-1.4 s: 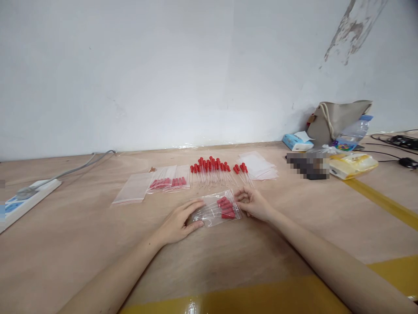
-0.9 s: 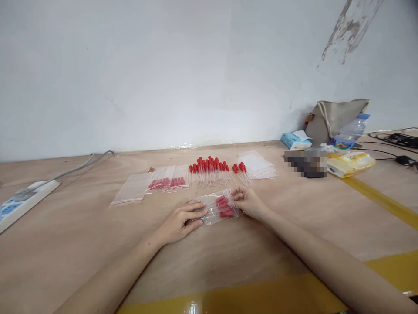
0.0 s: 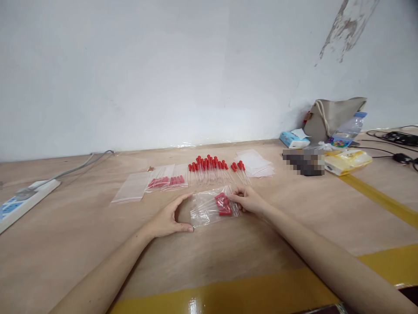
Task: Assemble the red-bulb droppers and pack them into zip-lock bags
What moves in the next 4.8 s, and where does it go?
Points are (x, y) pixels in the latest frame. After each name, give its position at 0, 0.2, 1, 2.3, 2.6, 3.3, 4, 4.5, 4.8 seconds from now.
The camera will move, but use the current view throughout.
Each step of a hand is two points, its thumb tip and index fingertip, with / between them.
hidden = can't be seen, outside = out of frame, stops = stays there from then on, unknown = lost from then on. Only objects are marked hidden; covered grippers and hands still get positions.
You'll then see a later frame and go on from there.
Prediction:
clear zip-lock bag of droppers: (214, 208) (217, 203) (197, 209) (166, 176) stops
clear zip-lock bag: (132, 188) (132, 188) (132, 188) (108, 218) (128, 235) (227, 209) stops
red-bulb dropper: (246, 174) (246, 174) (246, 174) hidden hidden (249, 178) (251, 181) (251, 181) (243, 187)
left hand: (192, 228)/(192, 194) (193, 224)/(193, 194) (194, 200)/(189, 200) (120, 234)/(124, 227) (110, 267)/(128, 249) (227, 210)/(225, 194) unknown
right hand: (226, 195)/(235, 199) (230, 190)/(236, 197) (225, 218)/(226, 218) (242, 165)/(244, 161) (240, 165)/(243, 161) (252, 173)/(254, 166) (256, 175)/(259, 170) (256, 175)/(259, 170) (248, 180)/(252, 176)

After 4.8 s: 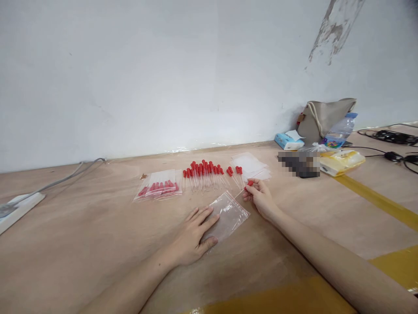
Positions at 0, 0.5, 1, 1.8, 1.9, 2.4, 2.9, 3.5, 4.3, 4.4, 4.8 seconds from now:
red-bulb dropper: (239, 194) (231, 208) (232, 211) (221, 217) stops
red-bulb dropper: (242, 177) (242, 177) (242, 177) (242, 177) (242, 177) (237, 176) (249, 189) (231, 207) (220, 212) stops
red-bulb dropper: (239, 177) (239, 177) (239, 177) (239, 177) (239, 177) (239, 177) (239, 177) (239, 177) (232, 175) (233, 176) (247, 187)
left hand: (216, 240)/(221, 216) (212, 240)/(216, 209) (205, 234)/(211, 212) (204, 229)/(211, 217) (203, 226)/(210, 216) (201, 224)/(210, 216) (201, 224)/(210, 217) (202, 223)/(207, 207) (202, 224)/(211, 215) stops
right hand: (245, 185)/(249, 181) (241, 209)/(243, 202) (242, 213)/(241, 206) (239, 198)/(239, 199) (242, 186)/(243, 186) (235, 178)/(237, 175) (246, 187)/(255, 173) (236, 207)/(237, 204) (229, 173)/(231, 169) (230, 174)/(231, 166) (247, 184)/(257, 170)

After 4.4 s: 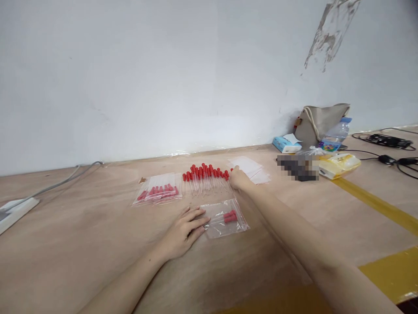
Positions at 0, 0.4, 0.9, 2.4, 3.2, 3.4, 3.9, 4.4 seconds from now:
red-bulb dropper: (233, 179) (248, 191) (232, 207) (218, 213) (218, 213) (218, 213) (218, 213) hidden
red-bulb dropper: (229, 181) (229, 181) (229, 181) (229, 181) (247, 198) (247, 198) (248, 200) (231, 213)
left hand: (203, 229)/(212, 219) (203, 229)/(212, 219) (204, 228)/(207, 211) (203, 228)/(211, 218) (203, 228)/(213, 222) (202, 228)/(213, 222) (203, 228)/(212, 217) (203, 227)/(210, 212)
right hand: (230, 178)/(231, 169) (247, 187)/(257, 173) (241, 205)/(241, 202) (225, 178)/(225, 175) (245, 194)/(252, 184) (246, 194)/(253, 186) (249, 196)/(255, 194) (238, 215)/(235, 208)

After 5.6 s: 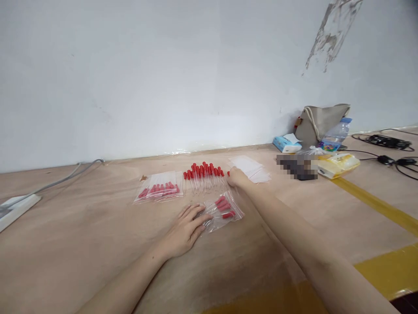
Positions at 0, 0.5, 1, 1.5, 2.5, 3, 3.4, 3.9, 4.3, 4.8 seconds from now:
clear zip-lock bag: (219, 211) (218, 211) (219, 211) (219, 212) (227, 223) (221, 205) (196, 214) (133, 198) stops
clear zip-lock bag: hidden hidden hidden hidden hidden (250, 170) (250, 170) (246, 168) (247, 168) (214, 214)
red-bulb dropper: (231, 180) (248, 191) (244, 197) (230, 210) hidden hidden hidden hidden hidden hidden
left hand: (202, 227)/(211, 218) (202, 226)/(211, 217) (203, 225)/(210, 218) (203, 225)/(209, 209) (204, 228)/(212, 213) (198, 209)/(195, 196) (197, 206)/(191, 196) (140, 189)/(124, 179) (130, 187)/(124, 181) (203, 215)/(212, 202)
right hand: (227, 178)/(229, 172) (249, 187)/(254, 177) (247, 195)/(250, 189) (239, 211)/(233, 206) (233, 210)/(235, 212) (240, 198)/(240, 201) (233, 235)/(230, 231) (245, 169)/(246, 166) (245, 168)/(246, 170) (230, 232)/(225, 235)

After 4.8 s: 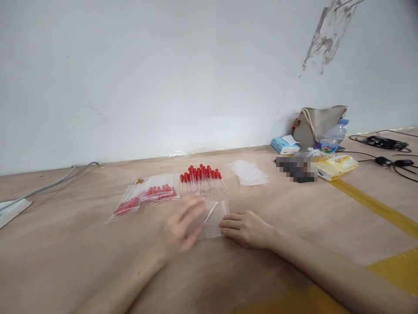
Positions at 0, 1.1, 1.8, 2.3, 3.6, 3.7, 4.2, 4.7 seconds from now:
red-bulb dropper: (223, 182) hidden (244, 198) (232, 216) (224, 216) (223, 219) (220, 227) (220, 227)
left hand: (199, 221)/(208, 207) (201, 237)/(210, 227) (201, 240)/(209, 223) (202, 241)/(208, 218) (201, 240)/(206, 217) (200, 240)/(205, 217) (199, 240)/(209, 230) (200, 237)/(210, 231)

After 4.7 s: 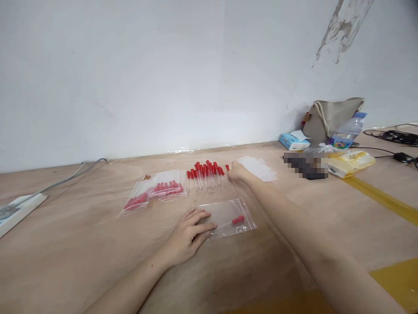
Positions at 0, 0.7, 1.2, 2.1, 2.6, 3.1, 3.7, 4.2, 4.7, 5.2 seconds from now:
red-bulb dropper: (230, 174) (255, 194) (242, 209) (226, 219) stops
red-bulb dropper: hidden (225, 178) (225, 178) (224, 178) (238, 184) (257, 192) (230, 215) stops
red-bulb dropper: hidden hidden hidden hidden hidden (222, 178) (222, 178) (222, 178) (220, 174) (258, 190)
left hand: (208, 233)/(218, 227) (207, 232)/(217, 227) (207, 230)/(212, 212) (208, 231)/(216, 222) (208, 232)/(216, 222) (208, 231)/(216, 222) (208, 230)/(213, 211) (208, 231)/(217, 221) (207, 232)/(217, 222) (208, 231)/(213, 212)
right hand: (227, 171)/(227, 165) (256, 188)/(261, 181) (250, 210)/(248, 207) (226, 180)/(228, 177) unknown

